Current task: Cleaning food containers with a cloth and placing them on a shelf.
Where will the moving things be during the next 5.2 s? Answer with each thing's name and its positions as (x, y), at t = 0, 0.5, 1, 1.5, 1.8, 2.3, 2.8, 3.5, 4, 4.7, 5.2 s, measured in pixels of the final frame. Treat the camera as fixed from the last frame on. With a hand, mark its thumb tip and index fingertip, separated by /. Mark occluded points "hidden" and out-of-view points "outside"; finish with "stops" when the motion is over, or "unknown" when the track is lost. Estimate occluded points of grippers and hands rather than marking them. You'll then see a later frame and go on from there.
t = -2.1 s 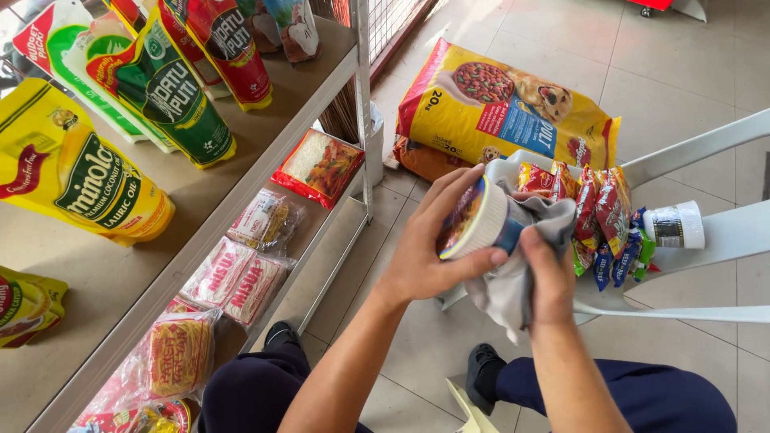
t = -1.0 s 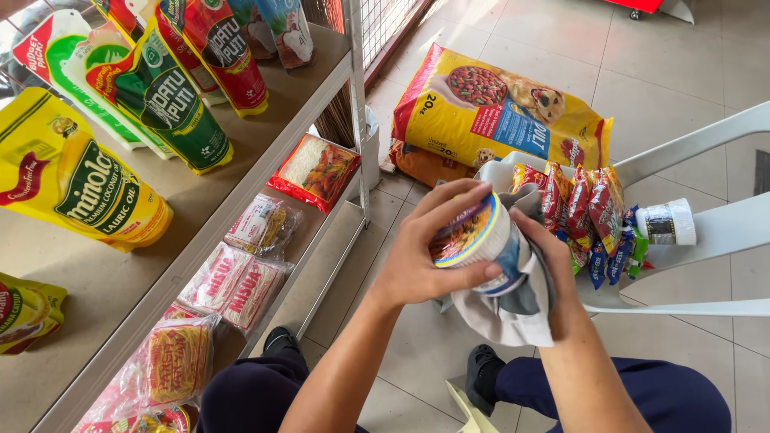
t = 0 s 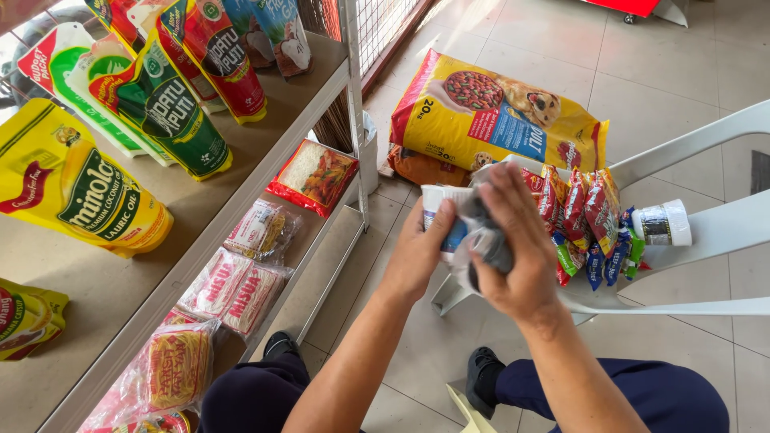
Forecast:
white noodle cup with blue label: (450, 219) (450, 211) (435, 200) (437, 204) (453, 213) (433, 202) (438, 207) (443, 207) (453, 221) (448, 219) (447, 211)
gray cleaning cloth: (484, 241) (525, 233) (490, 273) (456, 275) (518, 229) (510, 257) (451, 271) (453, 263) (489, 247) (465, 298) (470, 276)
left hand: (449, 205)/(459, 198) (414, 182)/(452, 185) (386, 179)/(428, 177) (419, 189)/(443, 186) (429, 188)/(458, 190) (388, 173)/(427, 170) (410, 186)/(454, 197) (416, 188)/(458, 195) (427, 197)/(467, 198) (423, 193)/(456, 195) (411, 189)/(460, 194)
right hand: (482, 229)/(492, 184) (540, 237)/(541, 195) (494, 292)/(484, 248) (455, 291)/(447, 251) (543, 251)/(526, 199) (533, 280)/(503, 232) (447, 305)/(437, 263) (451, 291)/(451, 244) (492, 264)/(491, 211) (464, 323)/(456, 272) (485, 292)/(475, 241)

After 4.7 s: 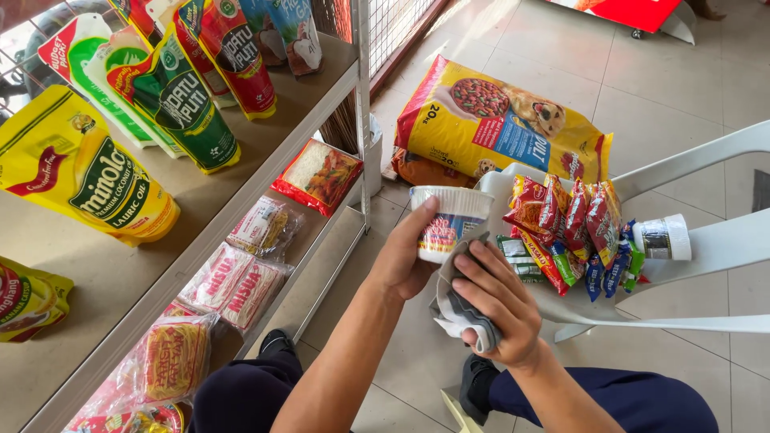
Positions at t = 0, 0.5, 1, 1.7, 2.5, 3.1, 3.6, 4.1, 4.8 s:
white noodle cup with blue label: (449, 224) (449, 215) (453, 222) (448, 215) (458, 233) (458, 238) (442, 214) (458, 206) (447, 222)
gray cleaning cloth: (463, 301) (469, 279) (475, 265) (468, 287) (496, 254) (496, 256) (480, 310) (461, 261) (481, 278)
left hand: (425, 197)/(458, 200) (414, 192)/(462, 199) (426, 196)/(458, 206) (416, 189)/(458, 195) (437, 204)/(471, 207) (440, 207)/(475, 212) (408, 192)/(439, 191) (468, 260)/(452, 190) (458, 252)/(434, 180)
right hand: (461, 326)/(456, 275) (484, 295)/(476, 245) (477, 280)/(476, 239) (474, 294)/(469, 252) (488, 262)/(490, 225) (480, 269)/(486, 238) (484, 320)/(472, 277) (443, 307)/(434, 253) (475, 276)/(466, 241)

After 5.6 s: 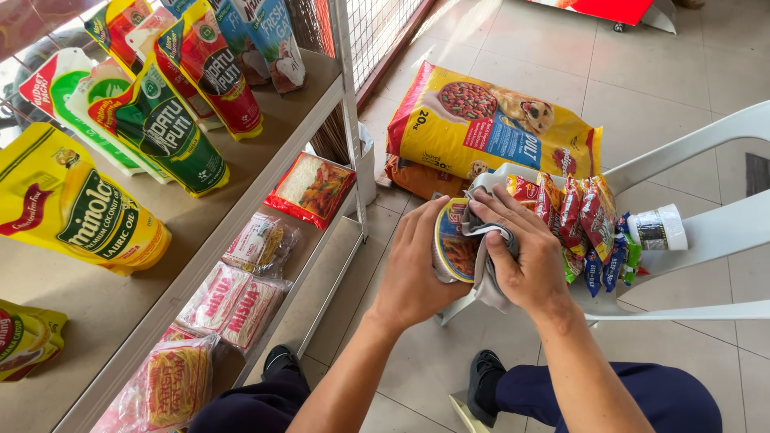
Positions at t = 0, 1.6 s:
white noodle cup with blue label: (455, 241) (494, 247)
gray cleaning cloth: (491, 238) (526, 293)
left hand: (471, 272)/(441, 195) (509, 248)/(492, 223)
right hand: (482, 231)/(472, 202) (520, 273)/(542, 237)

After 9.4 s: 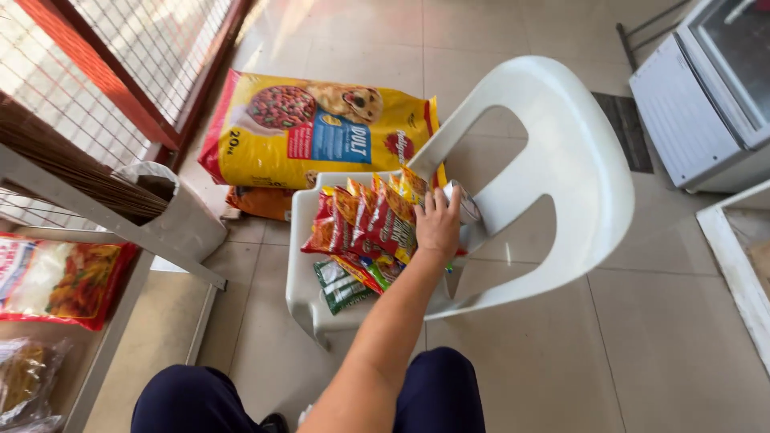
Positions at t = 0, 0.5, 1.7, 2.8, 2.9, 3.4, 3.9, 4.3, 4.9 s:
white noodle cup with black label: (458, 204) (422, 208) outside outside outside (36, 430) (27, 426) outside outside
gray cleaning cloth: hidden hidden outside outside outside outside outside (126, 426) (135, 424)
left hand: (453, 216)/(456, 187) (434, 232)/(392, 177) (1, 431)/(56, 367) outside/(74, 380) outside/(94, 378) (32, 414)/(81, 363) (43, 417)/(79, 361) (70, 428)/(103, 365) outside/(91, 367)

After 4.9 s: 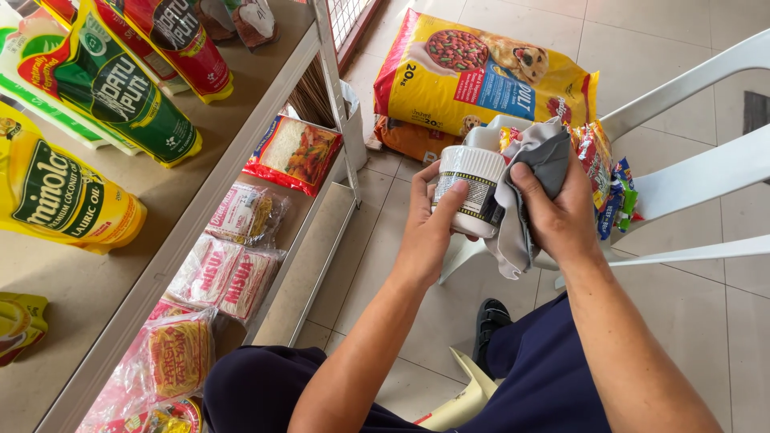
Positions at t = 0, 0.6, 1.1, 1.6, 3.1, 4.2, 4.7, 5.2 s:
white noodle cup with black label: (469, 190) (471, 190) (468, 187) (464, 192) (458, 196) (446, 186) stops
gray cleaning cloth: (529, 186) (532, 192) (526, 193) (522, 184) (510, 185) (497, 193) stops
left hand: (459, 184)/(448, 162) (460, 185)/(449, 160) (467, 189)/(448, 159) (435, 174)/(466, 170) (453, 178)/(460, 164) (420, 167)/(437, 164) (442, 175)/(432, 151) (462, 186)/(455, 160)
right hand: (515, 167)/(525, 142) (519, 170)/(526, 149) (509, 174)/(522, 149) (499, 163)/(521, 142) (490, 162)/(517, 133) (480, 167)/(505, 139) (484, 169)/(499, 148) (478, 175)/(502, 145)

